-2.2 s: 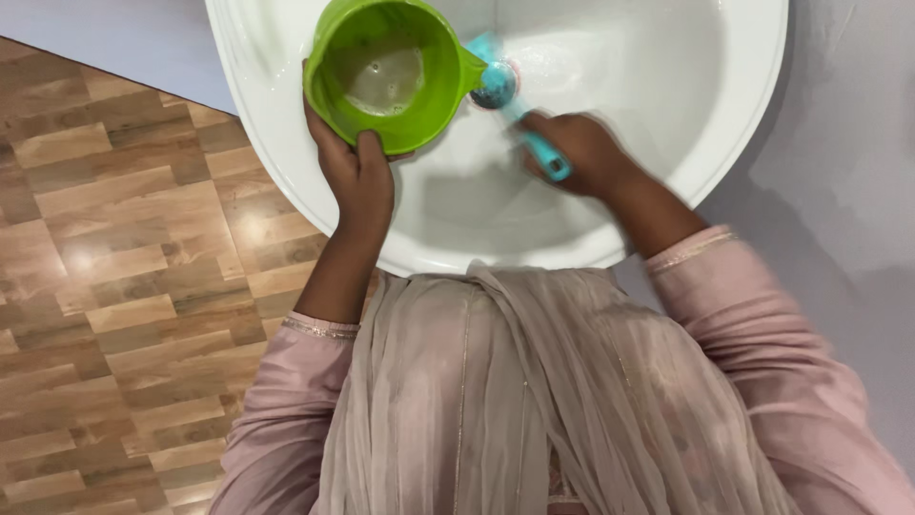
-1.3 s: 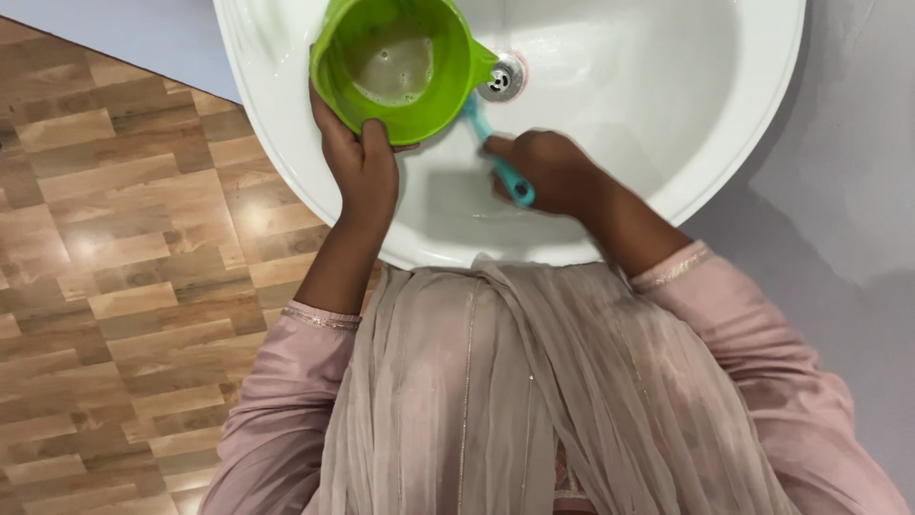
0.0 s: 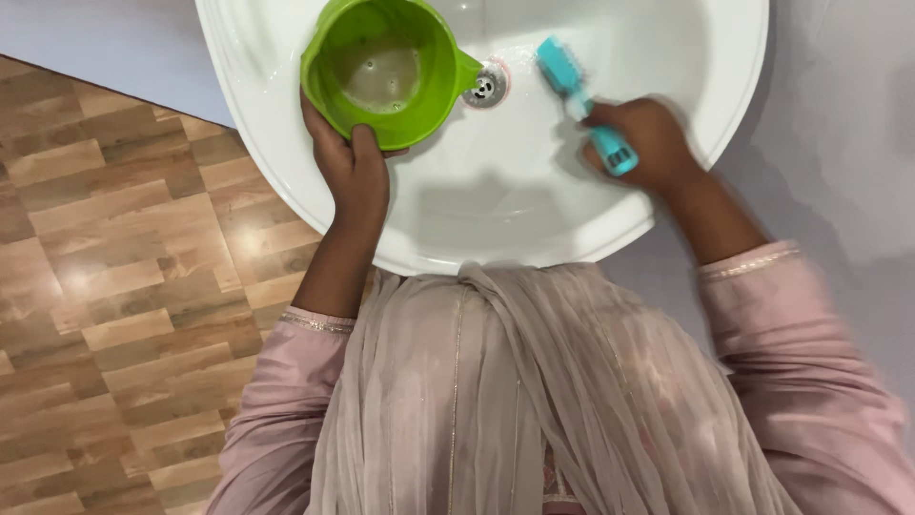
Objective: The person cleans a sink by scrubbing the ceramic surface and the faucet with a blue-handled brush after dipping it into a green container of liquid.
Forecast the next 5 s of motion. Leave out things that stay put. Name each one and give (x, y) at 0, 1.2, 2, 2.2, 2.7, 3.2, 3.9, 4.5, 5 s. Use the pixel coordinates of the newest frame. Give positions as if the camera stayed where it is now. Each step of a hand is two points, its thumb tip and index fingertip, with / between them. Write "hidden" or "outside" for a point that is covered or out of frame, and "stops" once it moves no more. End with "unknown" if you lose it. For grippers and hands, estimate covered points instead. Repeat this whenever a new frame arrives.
green plastic mug: (382, 72) (380, 76) (373, 74) (370, 74) (365, 70) (365, 73) (356, 70) stops
blue-handled scrub brush: (586, 109) (611, 100) (556, 162) (530, 108) (501, 112) (450, 177) (562, 98) (512, 220) (527, 198)
left hand: (358, 131)/(309, 75) (358, 131)/(309, 69) (351, 136)/(303, 79) (350, 136)/(303, 81) (349, 135)/(299, 80) stops
right hand: (584, 154)/(583, 122) (591, 134)/(598, 119) (569, 185)/(562, 174) (538, 157)/(531, 127) (502, 163)/(498, 138) (452, 216)/(450, 191) (532, 154)/(535, 131) (522, 247)/(524, 233) (534, 219)/(535, 215)

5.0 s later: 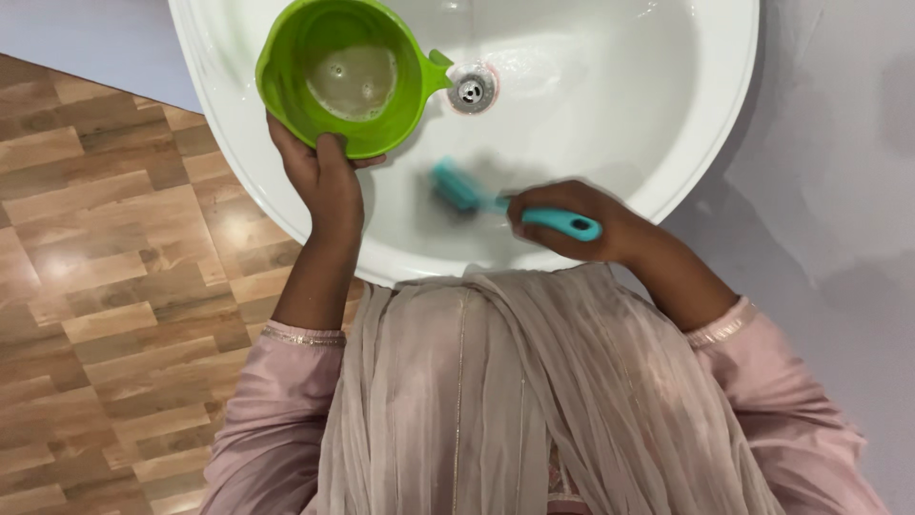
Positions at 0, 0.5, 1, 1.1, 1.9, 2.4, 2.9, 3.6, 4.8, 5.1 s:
green plastic mug: (343, 77) (352, 76) (362, 79) (359, 77) (396, 86) (409, 91) (395, 74) (385, 71) stops
blue-handled scrub brush: (513, 209) (593, 131) (532, 135) (466, 179) (626, 149) (470, 131) (603, 120) (585, 142) (499, 218) (490, 172)
left hand: (330, 134)/(278, 81) (337, 135)/(285, 80) (340, 134)/(297, 77) (339, 133)/(292, 77) (364, 138)/(324, 64) (372, 143)/(335, 69) (368, 128)/(325, 68) (361, 135)/(316, 79) (360, 125)/(310, 71) (360, 125)/(313, 70)
right hand: (520, 231)/(521, 226) (553, 194)/(566, 184) (507, 177)/(520, 152) (464, 222)/(464, 197) (657, 166)/(635, 159) (475, 153)/(461, 127) (662, 118)/(632, 113) (580, 183)/(583, 168) (525, 262)/(502, 237) (505, 219)/(490, 190)

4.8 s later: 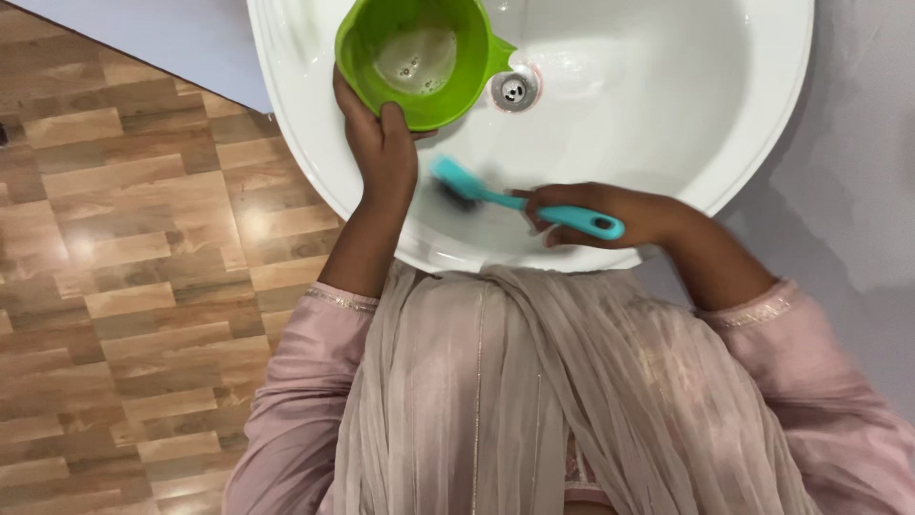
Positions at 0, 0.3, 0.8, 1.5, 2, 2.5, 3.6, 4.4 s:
blue-handled scrub brush: (525, 205) (516, 160) (548, 222) (609, 134) (545, 116) (488, 162) (574, 111) (561, 99)
right hand: (550, 249)/(527, 223) (529, 207)/(515, 178) (574, 248)/(560, 235) (586, 173)/(595, 158) (519, 174)/(534, 147) (498, 209)/(495, 182) (548, 169)/(568, 141) (546, 145)/(557, 137)

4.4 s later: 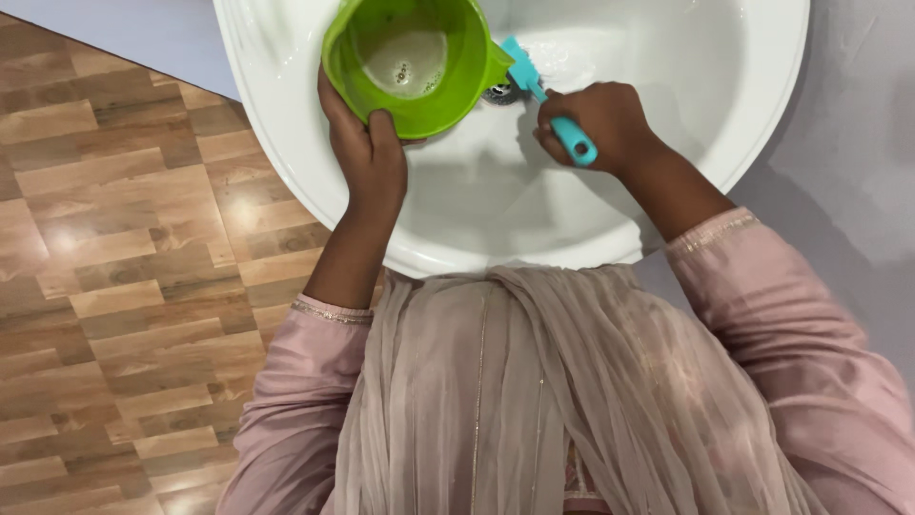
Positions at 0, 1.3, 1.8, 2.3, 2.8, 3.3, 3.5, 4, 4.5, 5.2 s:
green plastic mug: (407, 60) (406, 57) (407, 60) (414, 62) (418, 63) (436, 65) (447, 70) (422, 58) (419, 58) (415, 68)
blue-handled scrub brush: (546, 103) (521, 133) (518, 146) (530, 172) (653, 142) (474, 119) (482, 115) (729, 16) outside outside
left hand: (375, 113)/(327, 55) (375, 111)/(329, 50) (377, 116)/(331, 55) (379, 115)/(334, 54) (381, 110)/(345, 37) (390, 110)/(363, 32) (401, 107)/(372, 35) (386, 104)/(349, 40) (383, 100)/(351, 41) (377, 105)/(352, 45)
right hand: (531, 149)/(542, 141) (492, 185)/(510, 158) (509, 189)/(524, 165) (534, 208)/(534, 193) (673, 155)/(660, 161) (466, 158)/(479, 145) (475, 143)/(483, 129) outside/(771, 17) outside outside

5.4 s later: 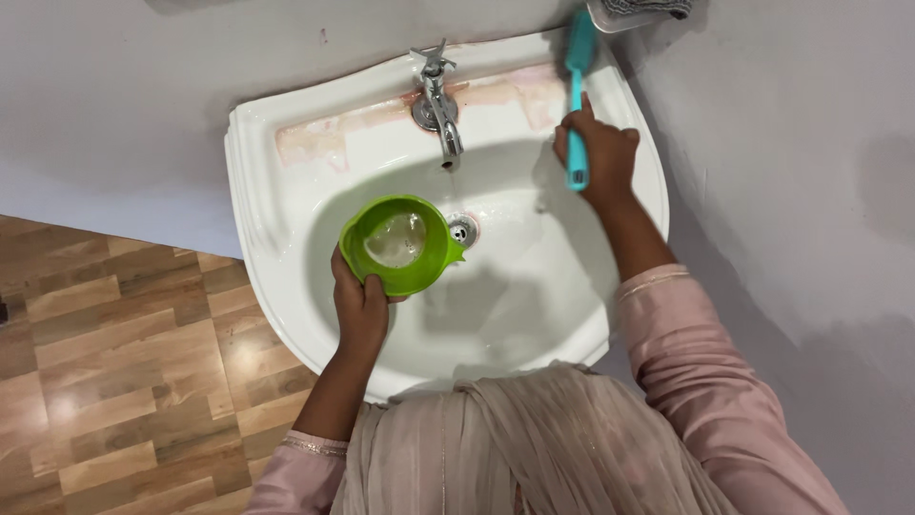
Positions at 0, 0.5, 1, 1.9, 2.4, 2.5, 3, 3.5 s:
blue-handled scrub brush: (576, 103) (554, 131) (536, 137) (504, 176) (539, 168) (603, 145) (586, 156) (543, 139)
right hand: (545, 132)/(545, 138) (543, 155)/(549, 144) (529, 144)/(530, 149) (506, 199)/(509, 192) (531, 190)/(538, 189) (590, 155)/(594, 162) (570, 168)/(575, 166) (523, 159)/(529, 153)

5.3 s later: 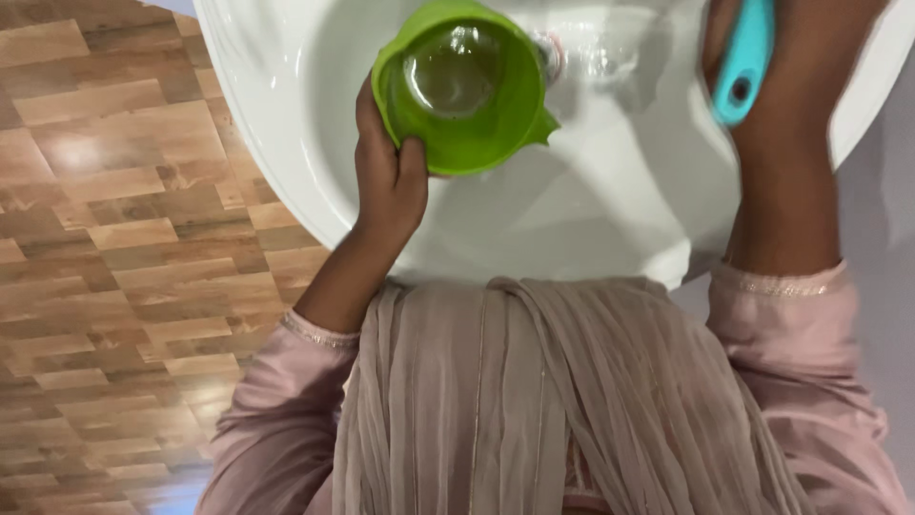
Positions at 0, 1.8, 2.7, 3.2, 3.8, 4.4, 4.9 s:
green plastic mug: (460, 90) (461, 124) (447, 99) (447, 163) (290, 179) (385, 123) (410, 138)
blue-handled scrub brush: (753, 21) (724, 4) outside (584, 73) (611, 10) (500, 294) (409, 234)
left hand: (403, 136)/(375, 67) (412, 171)/(392, 97) (402, 134)/(381, 62) (387, 195)/(376, 115) (242, 225)/(218, 135) (338, 172)/(299, 69) (362, 171)/(305, 67)
right hand: (717, 11)/(721, 28) outside (643, 7)/(653, 14) (576, 106)/(582, 92) outside/(628, 40) (478, 313)/(497, 313) (409, 242)/(419, 231)

